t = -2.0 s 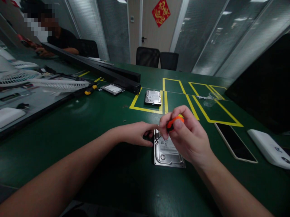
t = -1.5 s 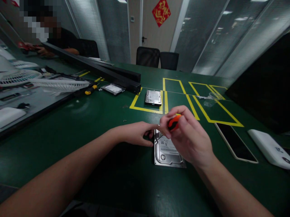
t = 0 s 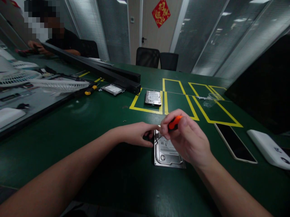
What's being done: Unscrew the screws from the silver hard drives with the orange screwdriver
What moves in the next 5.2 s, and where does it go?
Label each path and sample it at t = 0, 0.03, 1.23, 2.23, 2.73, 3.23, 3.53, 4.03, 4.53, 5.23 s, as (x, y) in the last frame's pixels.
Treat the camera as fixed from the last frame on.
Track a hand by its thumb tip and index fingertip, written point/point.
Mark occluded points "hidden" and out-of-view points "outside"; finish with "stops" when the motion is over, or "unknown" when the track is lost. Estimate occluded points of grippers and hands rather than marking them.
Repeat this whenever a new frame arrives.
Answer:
orange screwdriver: (174, 123) (174, 123) (199, 124) (181, 143) (177, 142) (191, 143) (190, 145) (190, 145) (190, 145) (194, 143)
left hand: (152, 147)/(159, 138) (152, 147)/(159, 138) (124, 124)/(122, 123) (168, 133)/(165, 135) (167, 132)/(164, 135) (155, 121)/(152, 124) stops
right hand: (181, 116)/(169, 124) (181, 116)/(169, 124) (189, 125)/(188, 125) (171, 137)/(168, 136) (171, 137)/(167, 135) (185, 146)/(179, 147) (185, 148)/(179, 149) (186, 147)/(178, 148) (186, 147)/(178, 148) (188, 148)/(185, 149)

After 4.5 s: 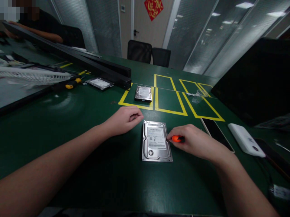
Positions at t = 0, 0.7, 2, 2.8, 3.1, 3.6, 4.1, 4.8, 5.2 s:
right hand: (174, 141)/(166, 142) (176, 142)/(173, 144) (175, 140)/(174, 142) (172, 141)/(171, 142) stops

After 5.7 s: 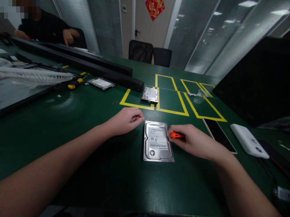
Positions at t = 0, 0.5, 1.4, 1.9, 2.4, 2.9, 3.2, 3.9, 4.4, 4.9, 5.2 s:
orange screwdriver: (177, 135) (176, 134) (209, 117) (199, 120) (196, 120) (196, 121) (195, 122) (198, 120) (197, 121) (195, 121) (198, 122)
right hand: (171, 139)/(171, 142) (170, 139)/(171, 142) (227, 106)/(206, 114) (210, 111)/(196, 120) (206, 114)/(195, 116) (204, 112)/(195, 113) (199, 114)/(197, 116) (210, 108)/(193, 116) (209, 110)/(192, 117) stops

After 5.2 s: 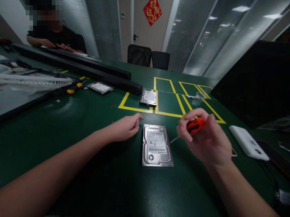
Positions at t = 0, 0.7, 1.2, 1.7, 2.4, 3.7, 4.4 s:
right hand: (204, 115)/(190, 121) (199, 117)/(192, 121) (195, 119)/(193, 118) (199, 117)/(192, 118) (204, 114)/(191, 125) (205, 114)/(190, 125) (202, 116)/(191, 119)

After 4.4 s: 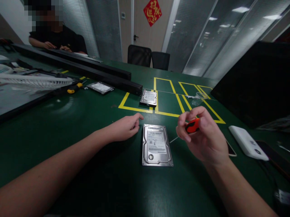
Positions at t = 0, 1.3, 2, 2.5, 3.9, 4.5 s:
orange screwdriver: (192, 127) (191, 127) (197, 136) (170, 158) (170, 145) (170, 147)
silver hard drive: (156, 144) (156, 144) (156, 144) (156, 144) (156, 134) (157, 134)
left hand: (140, 127)/(144, 121) (140, 128)/(143, 122) (128, 116)/(129, 112) (113, 123)/(110, 122) (146, 147)/(144, 150) (144, 149)/(144, 153)
right hand: (201, 115)/(191, 118) (198, 118)/(190, 123) (187, 139)/(181, 129) (161, 173)/(155, 143) (158, 152)/(159, 138) (159, 150)/(160, 140)

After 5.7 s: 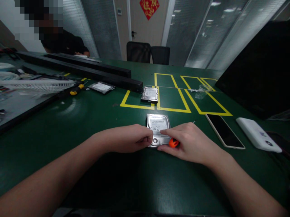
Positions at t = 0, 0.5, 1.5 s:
orange screwdriver: (174, 142) (181, 139) (170, 125)
left hand: (147, 145)/(147, 147) (146, 144)/(147, 146) (145, 148)/(152, 126)
right hand: (161, 147)/(163, 138) (166, 143)/(165, 135) (185, 110)/(162, 123)

